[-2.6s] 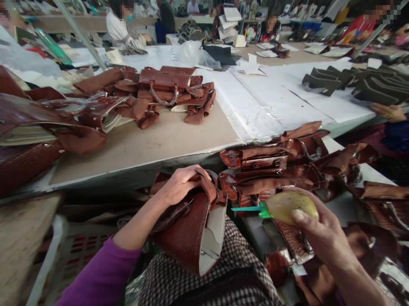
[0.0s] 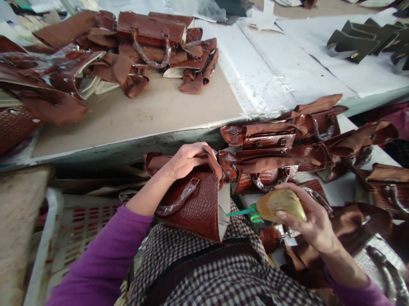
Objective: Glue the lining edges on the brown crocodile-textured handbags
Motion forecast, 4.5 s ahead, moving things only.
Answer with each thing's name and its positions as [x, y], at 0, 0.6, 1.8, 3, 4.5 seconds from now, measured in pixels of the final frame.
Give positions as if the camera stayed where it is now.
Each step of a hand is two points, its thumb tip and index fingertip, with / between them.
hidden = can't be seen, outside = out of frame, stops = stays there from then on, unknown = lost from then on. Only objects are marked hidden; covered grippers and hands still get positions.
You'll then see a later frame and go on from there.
yellow glue bottle with green nozzle: [279, 207] [289, 202] [315, 200] [263, 180] [271, 191]
brown crocodile-textured handbag: [190, 197] [194, 197] [178, 172] [156, 220] [155, 225]
left hand: [213, 160]/[214, 161] [214, 163]/[215, 164] [185, 166]/[196, 154] [185, 211]/[185, 214] [191, 228]/[195, 222]
right hand: [275, 212]/[277, 191] [290, 203]/[290, 188] [325, 198]/[312, 190] [259, 186]/[263, 169] [269, 194]/[270, 178]

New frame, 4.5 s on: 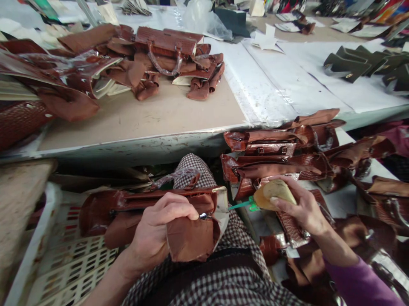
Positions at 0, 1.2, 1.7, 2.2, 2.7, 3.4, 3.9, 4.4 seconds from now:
yellow glue bottle with green nozzle: [273, 196] [274, 212] [277, 229] [276, 224] [276, 220] [296, 232] [331, 244] outside
brown crocodile-textured handbag: [158, 219] [157, 231] [159, 227] [159, 227] [161, 223] [158, 223] [162, 194] [182, 144]
left hand: [194, 225]/[198, 220] [196, 242]/[199, 241] [196, 244]/[200, 241] [197, 245]/[200, 242] [198, 242]/[202, 237] [191, 222]/[197, 220] [144, 138]/[150, 145] [114, 121]/[128, 103]
right hand: [271, 199]/[272, 183] [271, 215]/[273, 199] [274, 229]/[270, 211] [272, 224]/[273, 209] [273, 221]/[276, 207] [307, 227]/[282, 219] [351, 254]/[308, 217] outside/[368, 245]

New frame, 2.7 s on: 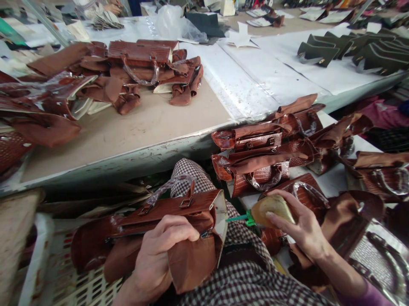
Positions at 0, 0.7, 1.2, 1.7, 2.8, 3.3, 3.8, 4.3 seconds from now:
yellow glue bottle with green nozzle: [270, 211] [289, 219] [322, 225] [389, 252] [300, 196] [289, 180] [288, 173] [285, 165]
brown crocodile-textured handbag: [155, 235] [151, 236] [152, 206] [163, 154] [198, 241] [192, 238] [195, 237] [176, 248]
left hand: [194, 247]/[198, 242] [184, 228]/[190, 226] [122, 154]/[133, 160] [86, 144]/[99, 124] [233, 236]/[227, 243] [206, 231]/[210, 233] [238, 236]/[257, 242] [222, 221]/[253, 225]
right hand: [267, 212]/[269, 198] [298, 213]/[275, 209] [338, 230]/[299, 203] outside/[350, 219] [338, 187]/[281, 189] [321, 169]/[273, 184] [310, 162]/[268, 175] [322, 159]/[287, 153]

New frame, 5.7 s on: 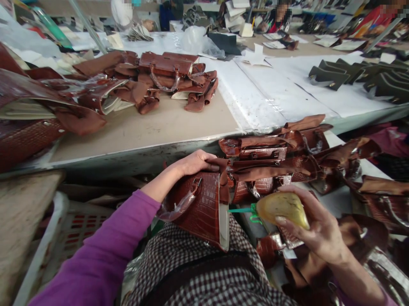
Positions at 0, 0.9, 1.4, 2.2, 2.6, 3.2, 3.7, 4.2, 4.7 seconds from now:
yellow glue bottle with green nozzle: [281, 210] [282, 236] [290, 238] [278, 199] [281, 198] [276, 203] [278, 205] [279, 208] [282, 217]
brown crocodile-textured handbag: [195, 202] [197, 203] [196, 200] [181, 180] [180, 183] [179, 188] [179, 190] [177, 196] [174, 209]
left hand: [219, 170]/[221, 170] [220, 172]/[221, 172] [217, 168]/[216, 169] [197, 177]/[215, 182] [196, 182]/[212, 186] [198, 188]/[214, 193] [202, 191]/[216, 197] [197, 196]/[212, 203] [193, 221]/[210, 225]
right hand: [278, 215]/[281, 194] [279, 242]/[277, 216] [296, 235]/[283, 215] [277, 200]/[282, 188] [278, 198]/[282, 186] [273, 202]/[274, 191] [276, 205]/[278, 194] [279, 206]/[278, 195] [280, 215]/[281, 207]

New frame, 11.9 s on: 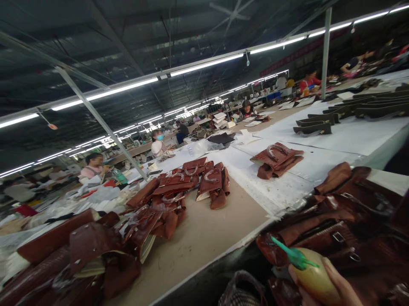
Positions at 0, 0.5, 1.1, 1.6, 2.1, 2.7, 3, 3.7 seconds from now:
yellow glue bottle with green nozzle: hidden hidden [375, 303] outside outside outside outside outside

